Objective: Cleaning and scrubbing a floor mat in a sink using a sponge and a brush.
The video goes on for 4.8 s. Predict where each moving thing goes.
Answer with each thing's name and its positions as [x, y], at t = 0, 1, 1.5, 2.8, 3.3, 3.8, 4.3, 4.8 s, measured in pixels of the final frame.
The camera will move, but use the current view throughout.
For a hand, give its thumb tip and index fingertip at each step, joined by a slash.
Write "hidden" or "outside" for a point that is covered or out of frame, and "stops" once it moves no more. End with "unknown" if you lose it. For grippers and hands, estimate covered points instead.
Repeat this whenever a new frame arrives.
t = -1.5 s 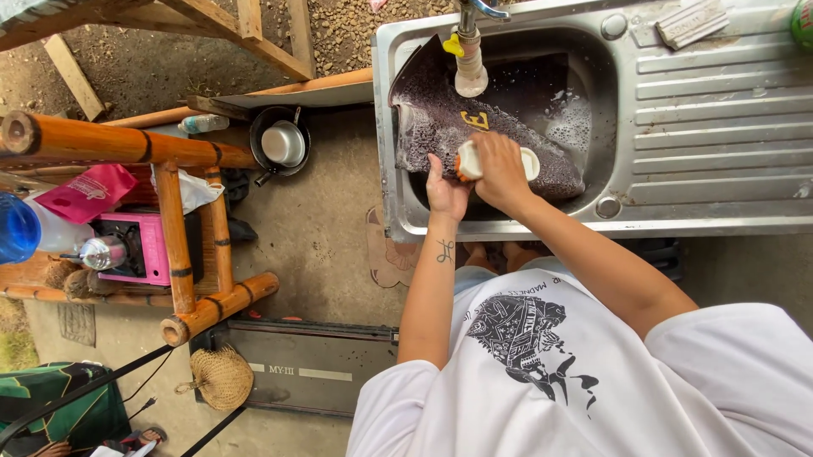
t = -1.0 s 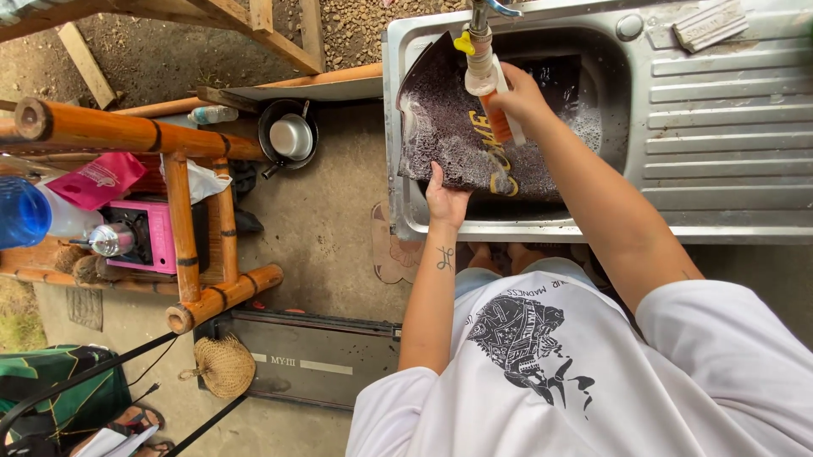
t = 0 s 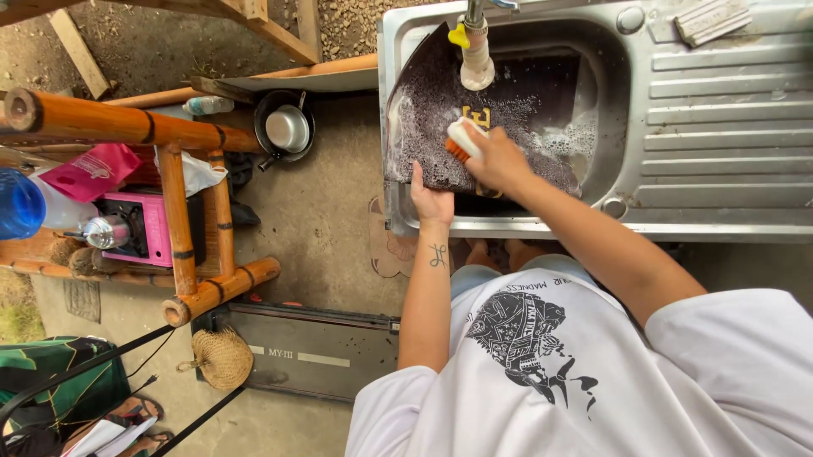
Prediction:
white scrub brush with orange bristles: [475, 150] [487, 91] [523, 148] [534, 150] [531, 143] [506, 94] [512, 103] [537, 138]
left hand: [412, 161]/[426, 143] [476, 184]/[465, 174] [475, 144]/[483, 139] [479, 144]/[488, 141] [481, 151]/[489, 145] [496, 164]/[497, 155] [534, 180]/[530, 173] [540, 144]/[539, 132]
right hand: [472, 159]/[468, 121] [489, 82]/[476, 59] [505, 162]/[500, 122] [512, 160]/[504, 121] [517, 150]/[510, 109] [494, 99]/[493, 71] [515, 100]/[495, 98] [535, 160]/[548, 128]

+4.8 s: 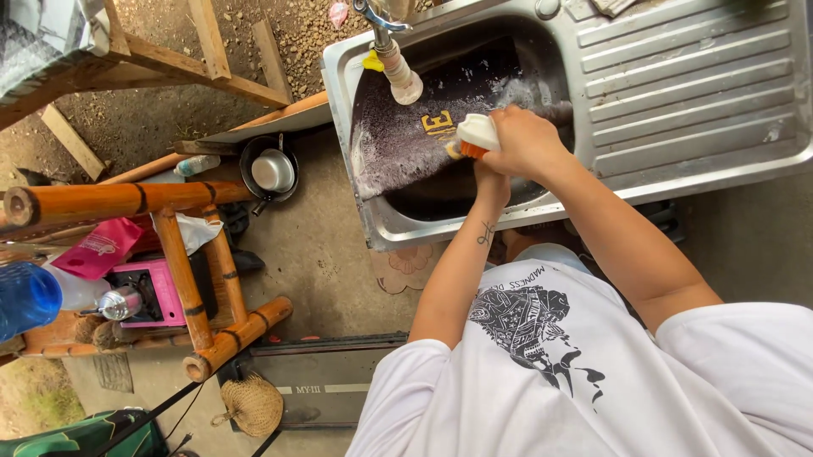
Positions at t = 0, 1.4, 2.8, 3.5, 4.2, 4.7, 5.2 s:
dark brown welcome mat: [445, 124] [442, 123] [443, 127] [440, 122] [424, 117] [416, 115] [412, 119]
white scrub brush with orange bristles: [488, 137] [529, 70] [547, 63] [545, 79] [522, 75] [509, 113] [509, 54]
left hand: [503, 140]/[501, 128] [475, 116]/[480, 110] [455, 122]/[474, 105] [450, 120]/[459, 106] [479, 108]/[464, 98] [460, 106]/[452, 98] [460, 111]/[444, 99]
right hand: [490, 159]/[497, 126] [510, 99]/[534, 14] [526, 86]/[553, 10] [537, 77]/[548, 33] [512, 90]/[530, 35] [498, 125]/[500, 61] [498, 74]/[502, 12]

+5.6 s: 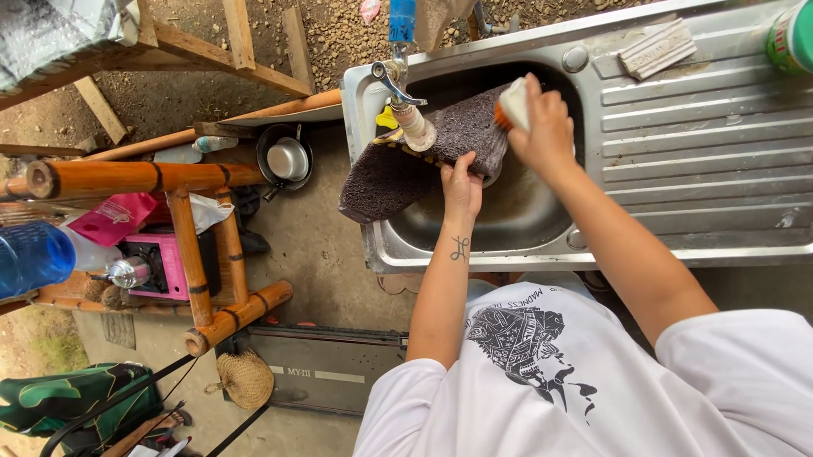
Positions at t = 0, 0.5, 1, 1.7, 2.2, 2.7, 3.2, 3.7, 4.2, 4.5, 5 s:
dark brown welcome mat: [427, 150] [428, 148] [426, 152] [418, 155] [414, 155] [402, 153] [395, 151] [397, 150] [396, 149] [398, 146] [403, 145]
white scrub brush with orange bristles: [526, 114] [499, 165] [513, 134] [509, 124] [519, 120] [471, 141] [452, 163] [487, 119] [475, 115] [473, 134] [481, 127]
left hand: [471, 155]/[462, 140] [459, 160]/[447, 145] [454, 171]/[443, 152] [442, 171]/[430, 150] [431, 172]/[417, 150] [417, 160]/[404, 141] [413, 156]/[401, 142] [417, 159]/[405, 140] [420, 156]/[407, 139] [421, 140]/[416, 125] [429, 139]/[430, 124]
right hand: [517, 132]/[529, 75] [492, 176]/[492, 119] [503, 152]/[512, 94] [498, 144]/[507, 86] [505, 137]/[517, 83] [460, 157]/[462, 99] [442, 175]/[444, 129] [477, 135]/[486, 80] [460, 128]/[471, 75] [458, 147]/[465, 92] [469, 144]/[478, 85]

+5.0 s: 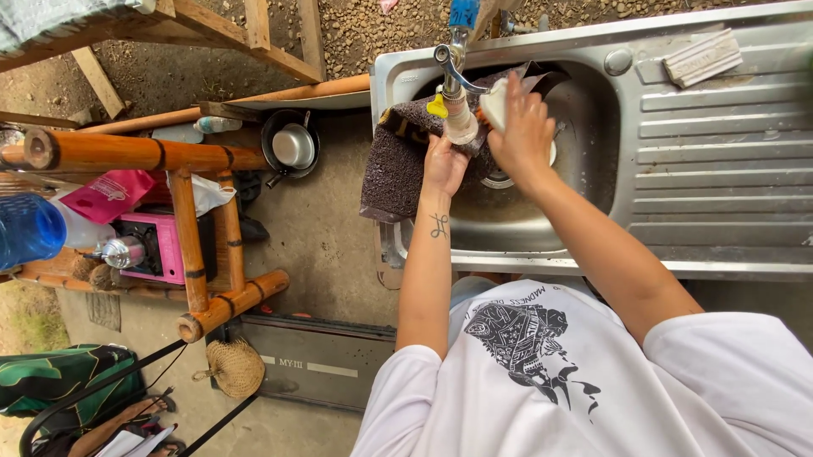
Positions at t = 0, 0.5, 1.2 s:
dark brown welcome mat: [424, 133] [428, 134] [444, 138]
left hand: [452, 129]/[453, 114] [462, 128]/[467, 116] [499, 134]/[500, 117]
right hand: [495, 136]/[513, 75] [482, 138]/[497, 78] [498, 148]/[509, 82]

